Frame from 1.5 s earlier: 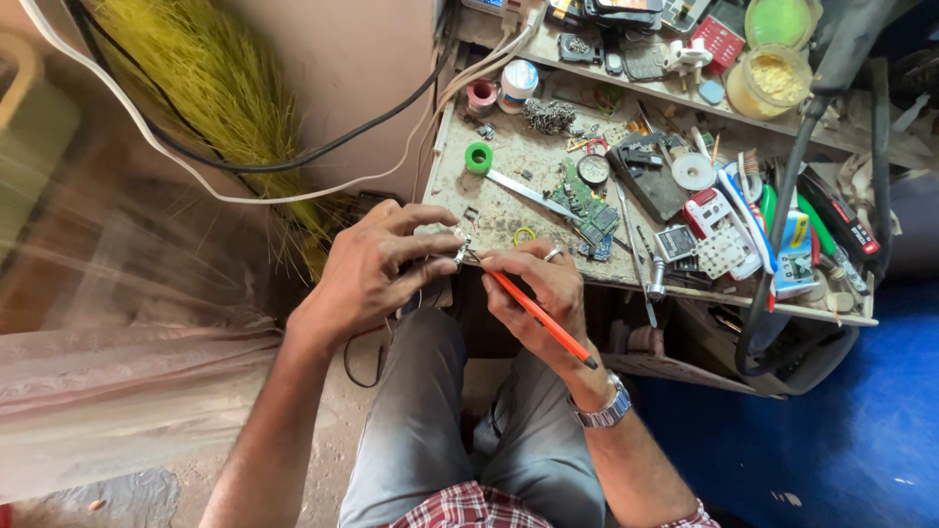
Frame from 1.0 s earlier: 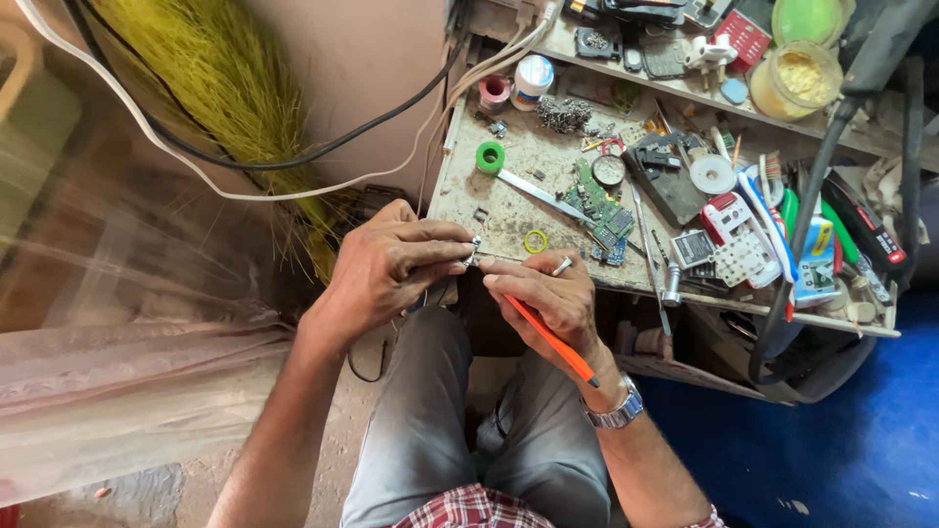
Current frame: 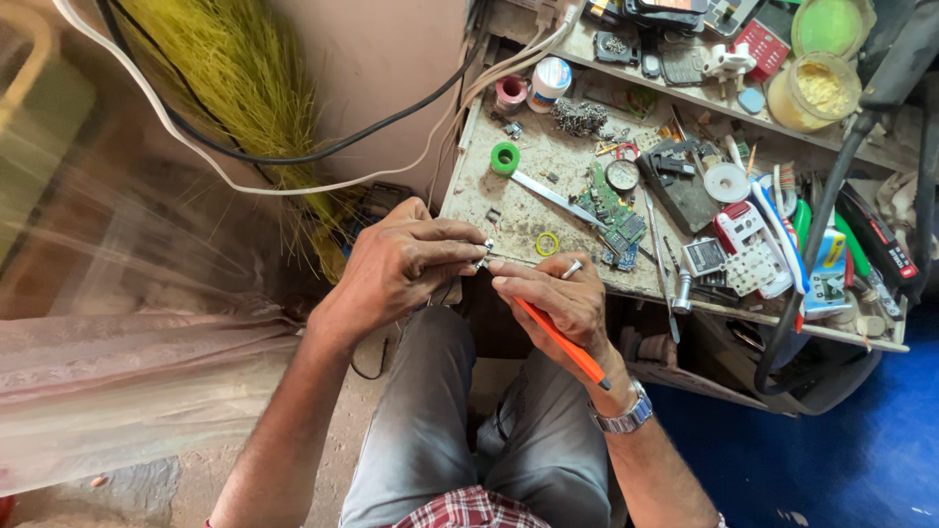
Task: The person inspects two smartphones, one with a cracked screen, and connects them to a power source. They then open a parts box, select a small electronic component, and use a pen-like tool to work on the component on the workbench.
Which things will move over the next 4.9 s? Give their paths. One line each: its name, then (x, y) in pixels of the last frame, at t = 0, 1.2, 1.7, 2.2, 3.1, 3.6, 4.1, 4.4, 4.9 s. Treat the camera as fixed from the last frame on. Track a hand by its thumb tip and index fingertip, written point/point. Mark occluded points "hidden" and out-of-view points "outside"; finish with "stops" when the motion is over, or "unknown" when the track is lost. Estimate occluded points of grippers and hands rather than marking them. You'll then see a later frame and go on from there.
orange pen-like tool: (558, 339) (560, 337) (554, 336) (555, 336) (565, 317) (565, 310) (555, 339) stops

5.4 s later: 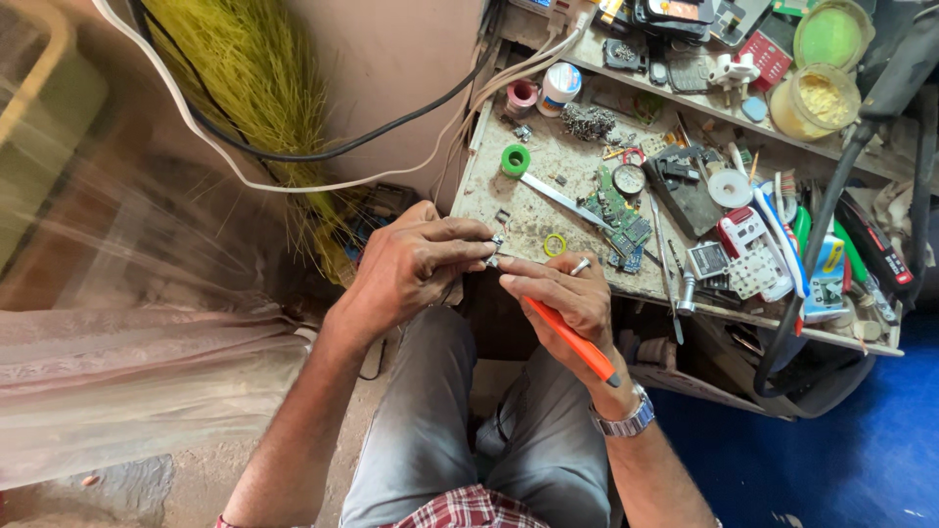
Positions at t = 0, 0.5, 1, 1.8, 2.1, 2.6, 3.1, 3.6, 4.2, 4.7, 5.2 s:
orange pen-like tool: (566, 336) (568, 333) (567, 332) (566, 329) (564, 330) (565, 331) (564, 330) (563, 330) (570, 332) (582, 316) (565, 323)
right hand: (514, 291)/(507, 283) (512, 288)/(507, 281) (509, 288)/(505, 280) (508, 286)/(504, 278) (507, 286)/(502, 279) (509, 290)/(504, 280) (509, 291)/(503, 282) (511, 291)/(504, 281) (508, 293)/(504, 288) (515, 281)/(535, 270) (513, 281)/(520, 271)

